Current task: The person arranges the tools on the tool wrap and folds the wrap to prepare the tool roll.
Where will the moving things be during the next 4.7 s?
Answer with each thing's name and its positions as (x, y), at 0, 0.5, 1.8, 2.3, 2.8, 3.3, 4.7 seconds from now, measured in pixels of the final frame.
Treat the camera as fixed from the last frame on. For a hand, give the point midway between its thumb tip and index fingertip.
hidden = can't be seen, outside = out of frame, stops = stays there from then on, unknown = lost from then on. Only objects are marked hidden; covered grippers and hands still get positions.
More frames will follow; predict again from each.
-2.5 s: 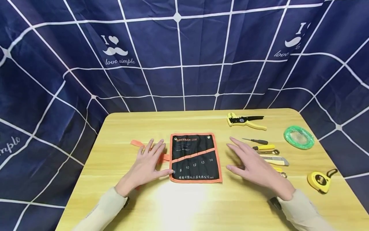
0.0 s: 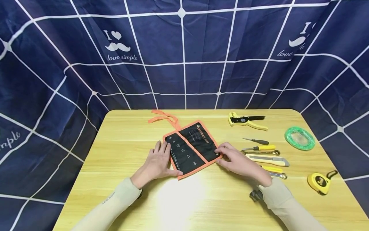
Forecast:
cream and grey utility knife: (268, 160) (268, 160) (268, 160) (267, 158) (266, 158) (267, 158) (235, 164)
right hand: (221, 157) (223, 164) (273, 159) (284, 162) (284, 162) (286, 164) (250, 167)

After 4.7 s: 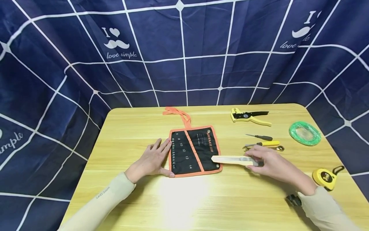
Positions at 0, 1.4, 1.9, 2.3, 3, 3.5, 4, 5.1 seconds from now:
cream and grey utility knife: (236, 160) (215, 165) (209, 165) stops
right hand: (252, 164) (231, 166) (224, 166) (218, 166) (217, 166) (245, 159) (267, 152) (279, 160)

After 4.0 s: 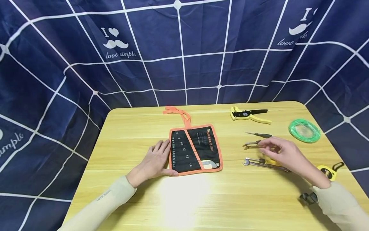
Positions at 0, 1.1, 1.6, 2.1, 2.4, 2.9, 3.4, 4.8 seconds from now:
silver combination wrench: (266, 166) (266, 166) (269, 165) (269, 167) (268, 168) (259, 167) (242, 159) (207, 156)
right hand: (267, 150) (279, 158) (283, 169) (283, 171) (280, 172) (273, 170) (256, 163) (221, 156)

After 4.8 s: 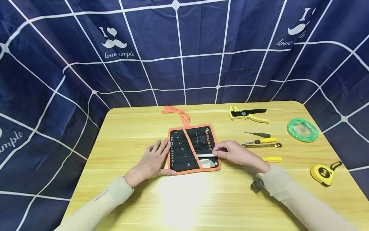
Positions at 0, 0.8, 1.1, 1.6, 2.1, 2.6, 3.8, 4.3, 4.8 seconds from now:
right hand: (219, 155) (224, 154) (220, 154) (215, 154) (217, 152) (235, 146) (279, 147) (282, 146) (284, 149)

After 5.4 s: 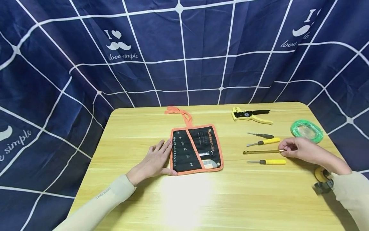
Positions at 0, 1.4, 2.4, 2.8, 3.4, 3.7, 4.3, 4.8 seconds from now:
gold combination wrench: (265, 151) (239, 139) (218, 143) (213, 144) (209, 146) (204, 146) (199, 147) (198, 147)
right hand: (287, 153) (263, 142) (240, 142) (236, 144) (232, 145) (229, 144) (222, 145) (216, 148)

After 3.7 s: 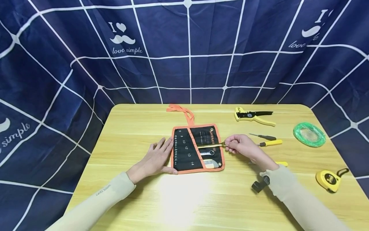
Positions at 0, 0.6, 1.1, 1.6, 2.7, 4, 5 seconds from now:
yellow-handled screwdriver with black collar: (281, 164) (281, 164) (281, 164) (281, 164) (273, 162) (265, 154) (237, 139)
right hand: (231, 145) (224, 145) (219, 148) (220, 144) (292, 161) (284, 156) (253, 139)

